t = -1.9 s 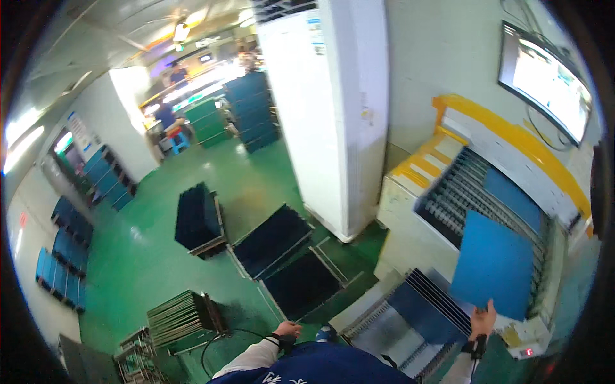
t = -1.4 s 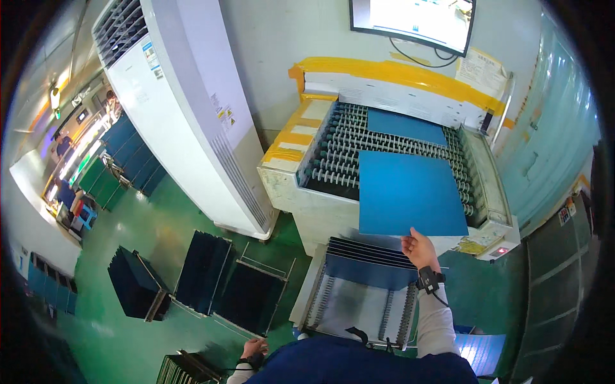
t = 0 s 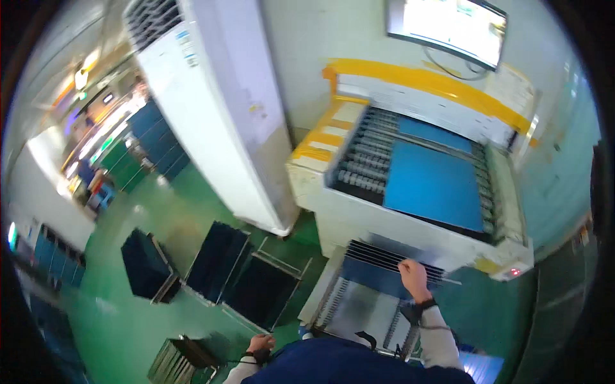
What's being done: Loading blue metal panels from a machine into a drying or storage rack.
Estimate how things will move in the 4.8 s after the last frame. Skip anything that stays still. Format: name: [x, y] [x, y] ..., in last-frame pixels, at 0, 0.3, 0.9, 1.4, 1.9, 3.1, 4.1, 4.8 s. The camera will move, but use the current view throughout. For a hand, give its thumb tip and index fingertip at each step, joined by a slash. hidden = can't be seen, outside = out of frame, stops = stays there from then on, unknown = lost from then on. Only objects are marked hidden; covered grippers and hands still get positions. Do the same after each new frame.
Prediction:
left hand: [274, 342]/[275, 339] [278, 330]/[280, 332] [275, 331]/[276, 333] stops
right hand: [403, 265]/[404, 265] [400, 284]/[402, 277] [398, 288]/[402, 273] [399, 286]/[402, 273] [399, 285]/[402, 273] [398, 278]/[404, 276] stops

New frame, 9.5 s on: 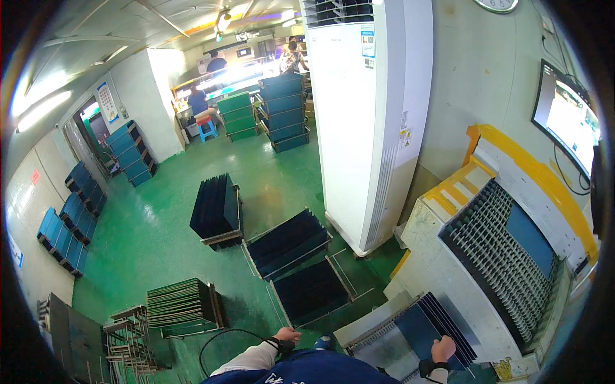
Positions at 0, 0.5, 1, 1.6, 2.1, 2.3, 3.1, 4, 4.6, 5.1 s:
blue metal panel: [420, 332] [420, 334] [439, 332] [513, 305] [531, 306] [531, 295] [547, 272] stops
right hand: [437, 343]/[442, 343] [437, 343]/[443, 342] [461, 339]/[470, 336] [496, 348]/[491, 347] [495, 332]/[492, 334] [497, 319]/[492, 320] [497, 311]/[493, 309] [439, 347]/[445, 342] [438, 343]/[445, 339] [437, 340]/[440, 341]

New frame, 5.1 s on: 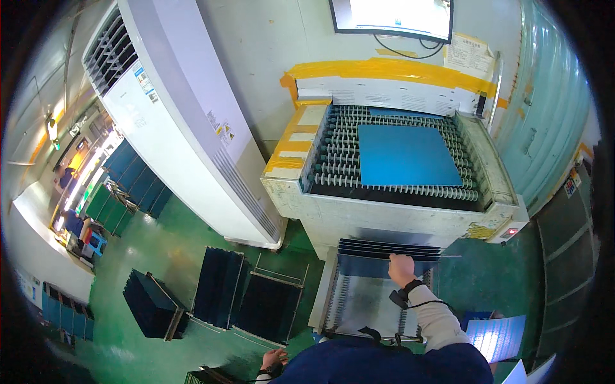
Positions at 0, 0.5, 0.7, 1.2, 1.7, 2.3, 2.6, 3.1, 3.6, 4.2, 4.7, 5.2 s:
blue metal panel: [380, 267] [379, 266] [380, 268] [379, 267] [389, 258] [384, 225] [406, 218] [415, 217] [410, 213] [410, 209] [410, 206] [410, 202]
right hand: [389, 264]/[393, 263] [387, 264]/[392, 264] [388, 264]/[392, 265] [390, 264]/[394, 265] [401, 251]/[407, 251] [428, 229]/[433, 229] [446, 239]/[441, 239] [437, 246]/[433, 245] [423, 245]/[421, 245] [421, 241]/[419, 244] [420, 236]/[418, 238] [420, 232]/[417, 234]

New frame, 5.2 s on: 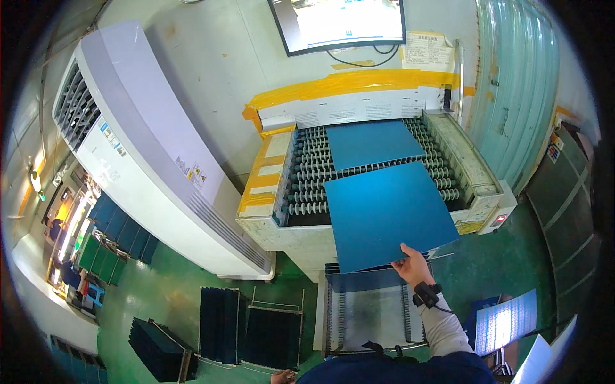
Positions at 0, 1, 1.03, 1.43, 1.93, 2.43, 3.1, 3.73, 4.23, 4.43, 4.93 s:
blue metal panel: [388, 216] [387, 208] [387, 208] [387, 205] [387, 203] [384, 200] [383, 196] [383, 184] stops
left hand: [286, 373]/[293, 372] [286, 370]/[292, 372] [286, 370]/[292, 373] [291, 376]/[289, 370] [287, 371]/[293, 373] [292, 380]/[290, 375] [291, 375]/[292, 374] [295, 372]/[295, 373] [303, 372]/[301, 368] [303, 371]/[303, 367] [305, 377]/[303, 371]
right hand: [404, 244]/[402, 246] [402, 235]/[402, 237] [401, 234]/[402, 237] [400, 232]/[400, 235] [398, 230]/[398, 233] [397, 228]/[395, 230] [394, 224]/[390, 230] [379, 271]/[383, 268] [381, 278]/[380, 276] stops

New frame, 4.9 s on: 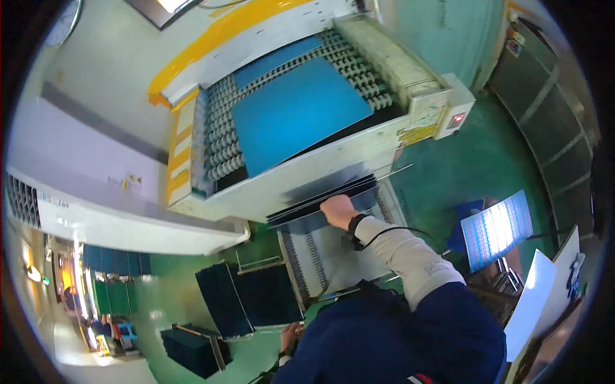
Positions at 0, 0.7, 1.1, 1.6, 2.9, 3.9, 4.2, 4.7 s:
blue metal panel: [322, 212] [317, 211] [312, 214] [255, 173] [263, 155] [286, 194] [313, 194] [306, 181]
left hand: [301, 331]/[298, 325] [297, 323]/[299, 323] [293, 314]/[298, 316] [292, 314]/[294, 316] [286, 315]/[285, 320] [287, 315]/[291, 315] [291, 321]/[292, 323] [286, 317]/[289, 319]
right hand: [329, 211]/[329, 212] [326, 201]/[329, 200] [324, 203]/[331, 199] [325, 166]/[322, 160] [349, 179]/[345, 172] [364, 206]/[342, 193] [365, 225]/[348, 212] [352, 219]/[335, 203]

